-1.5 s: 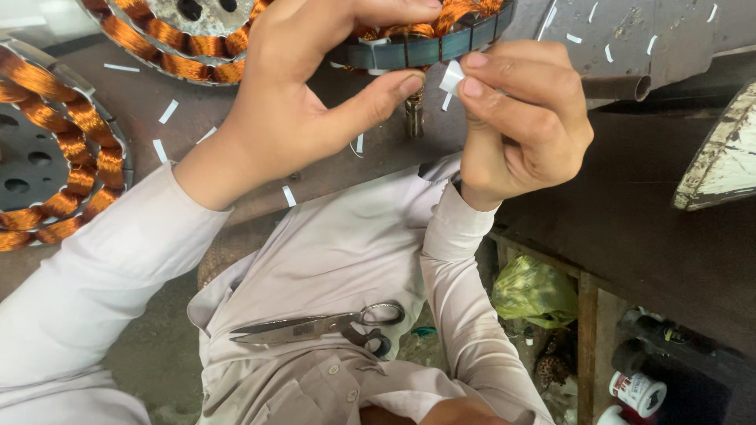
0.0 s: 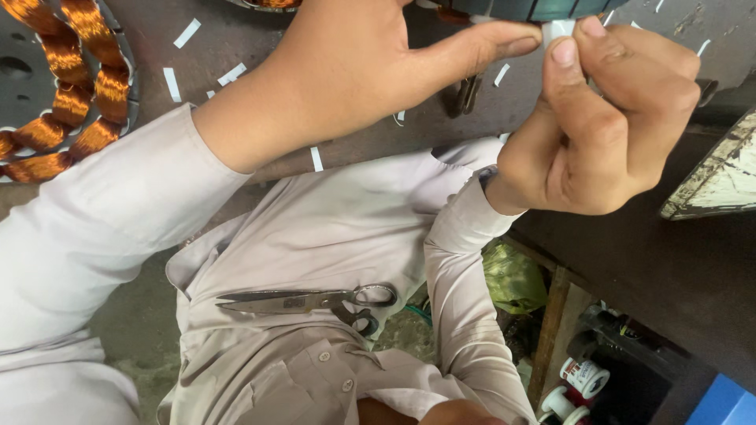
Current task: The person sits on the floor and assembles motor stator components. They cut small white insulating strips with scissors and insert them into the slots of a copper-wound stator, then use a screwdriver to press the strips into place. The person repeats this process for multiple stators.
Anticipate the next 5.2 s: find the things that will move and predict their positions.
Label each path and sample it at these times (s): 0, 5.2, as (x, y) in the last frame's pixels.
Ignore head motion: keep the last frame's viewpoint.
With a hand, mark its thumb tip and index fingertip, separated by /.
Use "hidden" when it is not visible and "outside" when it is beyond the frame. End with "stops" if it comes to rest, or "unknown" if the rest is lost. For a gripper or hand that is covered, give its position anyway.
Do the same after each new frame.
copper-wound stator with blue-grey rim: (520, 8) outside
small white insulating strip: (558, 31) (563, 10)
left hand: (491, 65)/(486, 18) (508, 26)/outside
right hand: (550, 39)/(557, 57) (568, 14)/(577, 11)

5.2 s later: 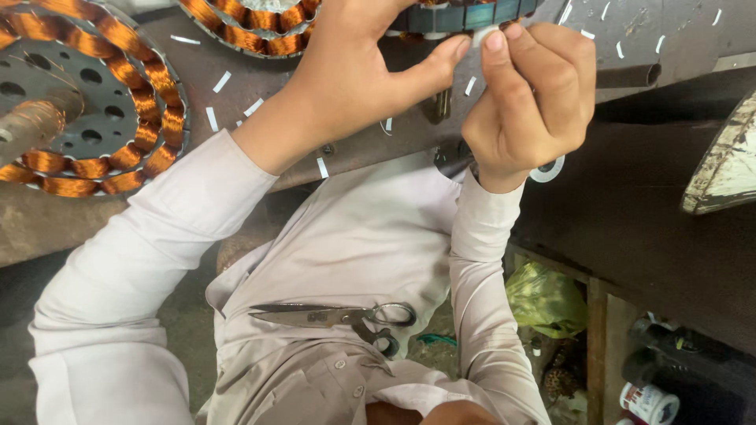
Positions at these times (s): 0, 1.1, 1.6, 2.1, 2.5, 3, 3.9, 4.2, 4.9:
copper-wound stator with blue-grey rim: (455, 15) (459, 3) (482, 3) (485, 8) (488, 1) (484, 7) (513, 10) (512, 8) (485, 6)
black-handled screwdriver: hidden outside outside outside outside (682, 60) outside outside (692, 93)
left hand: (449, 52)/(448, 6) (474, 39)/outside (472, 36)/outside (479, 43)/outside (487, 63)/outside (470, 46)/outside (510, 27)/outside (499, 41)/outside (504, 59)/outside
right hand: (494, 38)/(493, 34) (437, 58)/outside (442, 65)/outside (443, 66)/outside (536, 42)/(590, 13) (622, 48)/(657, 23) outside/(728, 139) (711, 198)/(694, 127) (665, 90)/(661, 74)

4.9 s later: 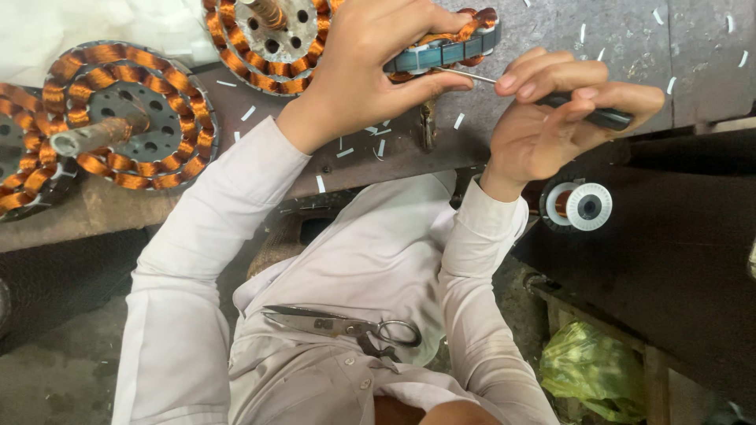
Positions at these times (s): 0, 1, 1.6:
copper-wound stator with blue-grey rim: (437, 50) (397, 56) (468, 49)
black-handled screwdriver: (549, 98) (482, 129) (598, 135)
left hand: (459, 89)/(451, 35) (426, 89)/(408, 48) (470, 83)/(472, 34)
right hand: (586, 112)/(590, 102) (566, 86)/(532, 99) (623, 142)/(628, 104)

